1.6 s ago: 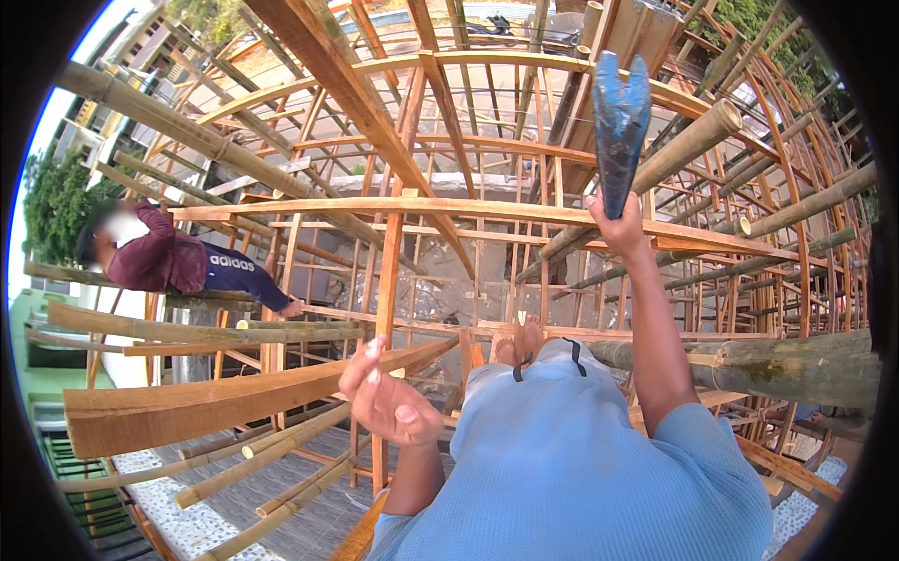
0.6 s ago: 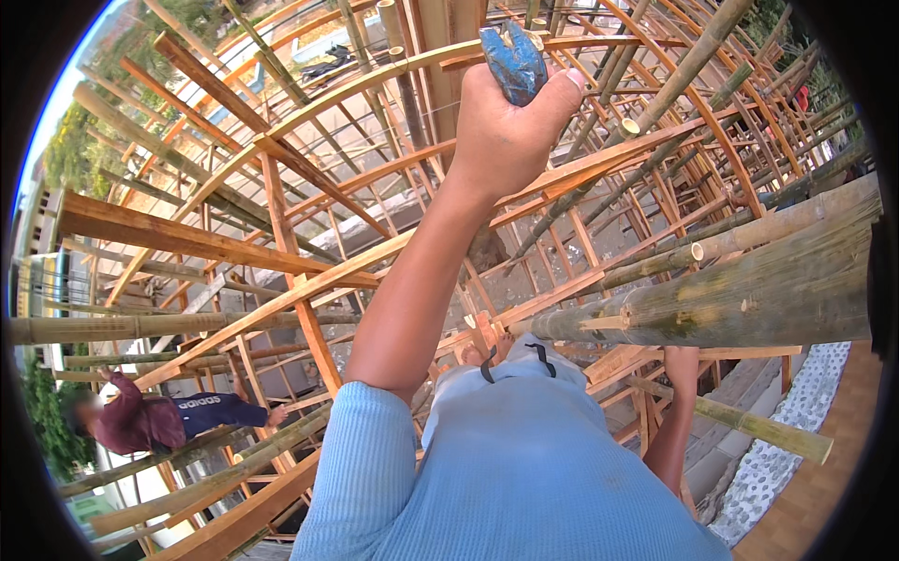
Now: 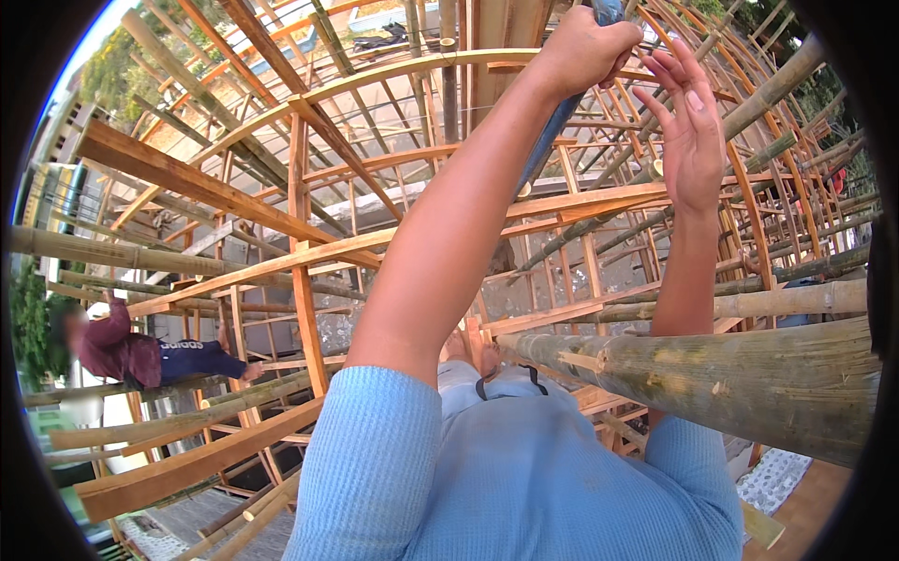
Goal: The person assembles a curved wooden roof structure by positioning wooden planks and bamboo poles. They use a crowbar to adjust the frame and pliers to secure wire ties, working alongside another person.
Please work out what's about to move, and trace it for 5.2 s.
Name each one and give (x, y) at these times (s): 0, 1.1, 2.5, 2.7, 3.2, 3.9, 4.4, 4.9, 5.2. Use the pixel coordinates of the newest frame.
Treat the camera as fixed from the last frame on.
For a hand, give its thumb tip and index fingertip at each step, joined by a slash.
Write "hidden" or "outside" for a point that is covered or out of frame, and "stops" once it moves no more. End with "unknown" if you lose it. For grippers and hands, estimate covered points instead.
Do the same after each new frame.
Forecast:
blue rebar crowbar: (562, 115) (618, 73) (630, 41) (633, 41) (601, 193) (579, 97) (609, 98) (588, 95) (654, 39)
left hand: (634, 37)/(618, 61) (685, 38)/(681, 45) (645, 54)/(640, 52) (647, 60)/(644, 60) (692, 206)/(690, 187) outside/(664, 4) outside/(713, 17) (660, 11)/(666, 23) (669, 63)/(666, 75)
right hand: (682, 84)/(664, 43) outside/(648, 7) (622, 13)/(609, 23) (632, 18)/(620, 27) (676, 174)/(680, 172) outside outside outside (660, 25)/(627, 24)

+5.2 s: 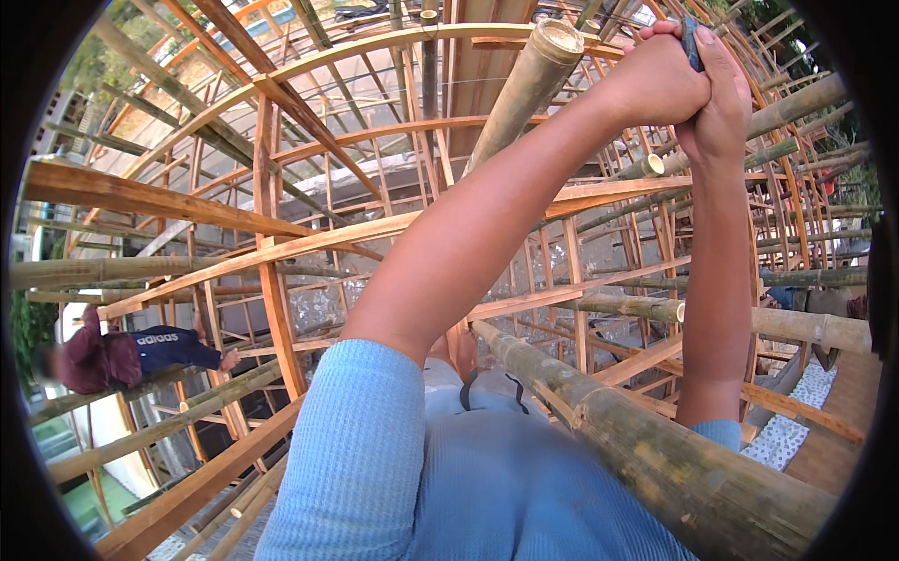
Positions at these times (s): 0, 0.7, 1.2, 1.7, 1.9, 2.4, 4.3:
blue rebar crowbar: (688, 49) (599, 244) (608, 214) (579, 172) (571, 174) (524, 186) (662, 466)
left hand: (701, 81)/(692, 91) (725, 294)/(722, 271) (743, 239)/(732, 223) (679, 134)/(669, 141) (675, 140)/(666, 143) (620, 142)/(611, 155) unknown
right hand: (702, 35)/(658, 25) (751, 280)/(723, 270) (769, 209)/(739, 186) (680, 101)/(649, 95) (682, 116)/(650, 109) (628, 137)/(602, 115) (651, 435)/(636, 445)

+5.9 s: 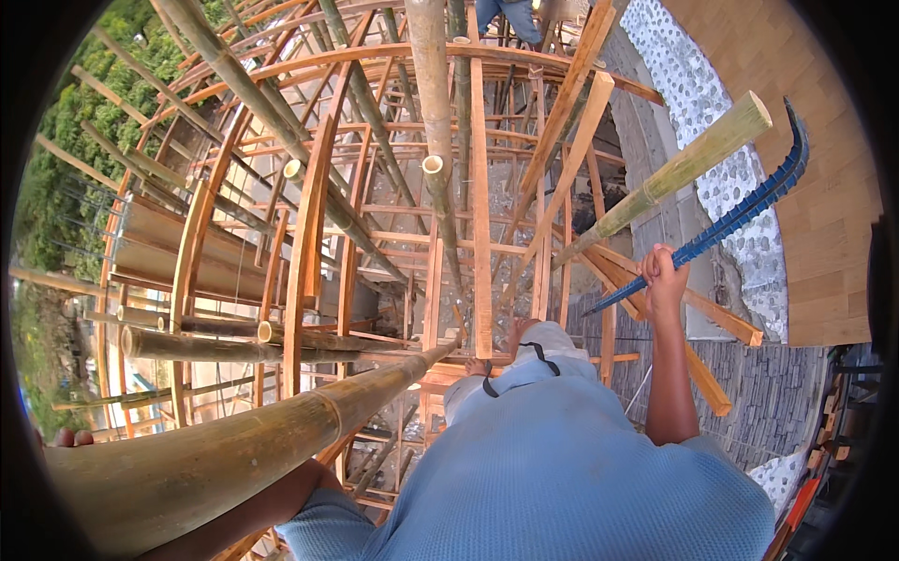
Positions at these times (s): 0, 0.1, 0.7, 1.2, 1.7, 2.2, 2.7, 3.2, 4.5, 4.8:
blue rebar crowbar: (709, 238) (701, 220) (614, 61) (635, 82) (643, 29) (613, 26) (585, 84) (555, 67) (544, 220) (656, 297)
right hand: (657, 241)/(660, 268) (648, 228)/(651, 252) (574, 90)/(579, 103) (589, 103)/(599, 118) (611, 27)/(621, 46) (591, 23)/(602, 40) (560, 102)/(575, 112) (524, 91)/(545, 105) (557, 260)/(551, 271) (652, 332)/(635, 336)

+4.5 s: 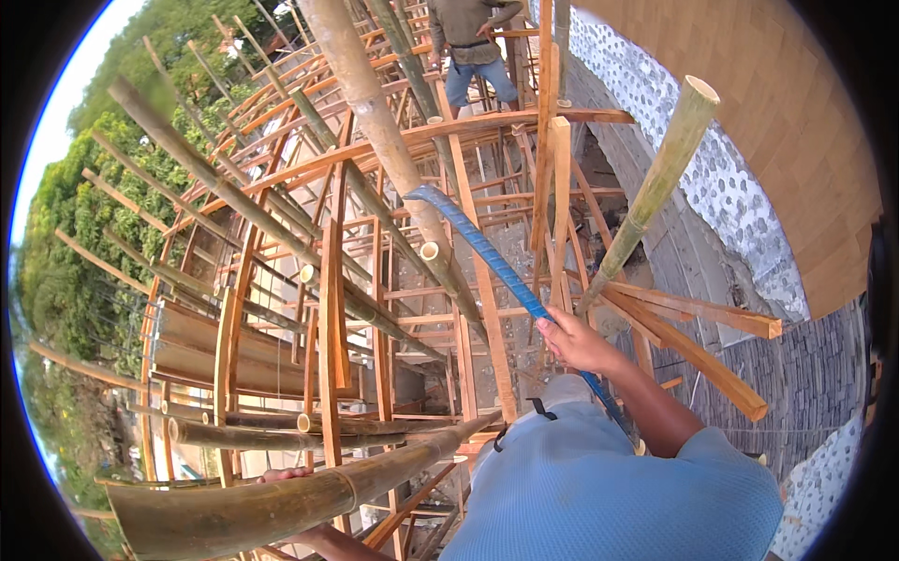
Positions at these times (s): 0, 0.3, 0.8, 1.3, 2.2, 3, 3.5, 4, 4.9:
blue rebar crowbar: (517, 288) (645, 327) (762, 499) (790, 457) (824, 382) (865, 349) hidden hidden hidden
left hand: (263, 518)/(262, 468) (318, 412)/(357, 414) (348, 410)/(369, 423) (593, 475)/(602, 446) (753, 444)/(741, 442) (845, 375)/(839, 382) (712, 400)/(703, 406) (474, 420)/(467, 422) (483, 438)/(479, 441)
right hand: (538, 321)/(539, 331) (650, 362)/(638, 369) (830, 465)/(819, 466) unknown

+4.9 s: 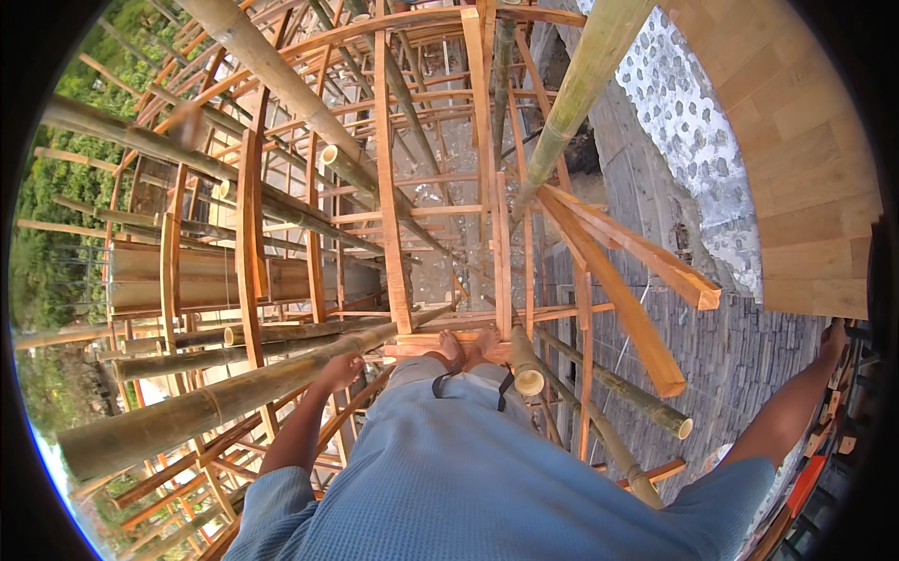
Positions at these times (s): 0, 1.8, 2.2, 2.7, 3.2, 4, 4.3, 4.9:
green-handled pliers: hidden (489, 11) outside outside (488, 27) (461, 12) (473, 22) (431, 26)
square-ended wooden stick: (480, 105) (480, 105) (480, 105) (480, 105) (480, 105) (480, 105) (497, 84) (457, 72)
left hand: (373, 340)/(371, 342) outside/(207, 2) outside outside/(183, 37) (206, 9)/(177, 43) outside/(186, 32) outside/(187, 24) outside/(189, 8)
right hand: (842, 354)/(836, 358) (503, 63)/(485, 39) outside (486, 3)/(478, 4) (509, 47)/(496, 48) (476, 35)/(468, 37) (503, 39)/(482, 46) (460, 34)/(442, 47)

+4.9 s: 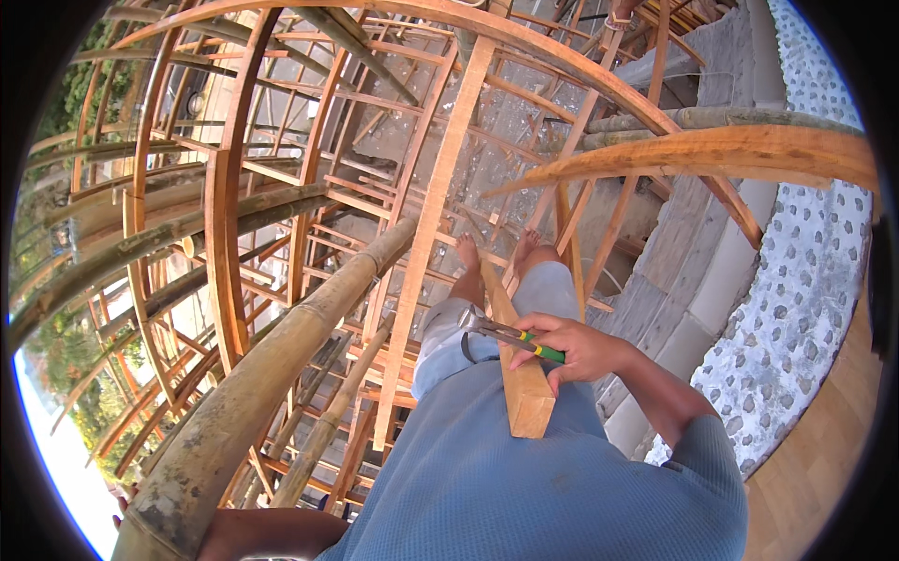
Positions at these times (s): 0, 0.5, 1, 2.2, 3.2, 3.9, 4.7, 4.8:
green-handled pliers: (520, 338) (445, 319) (376, 298) (607, 74) (607, 53) (572, 25) outside outside
square-ended wooden stick: (517, 358) (464, 323) (396, 320) (407, 311) (407, 311) hidden hidden hidden
left hand: outside/(120, 551) outside/(112, 505) outside/(115, 506) outside/(120, 490) unknown
right hand: (545, 401)/(514, 365) (465, 378)/(444, 338) (386, 350)/(379, 310) (608, 96)/(608, 76) (622, 80)/(605, 64) (584, 28)/(581, 29) outside outside

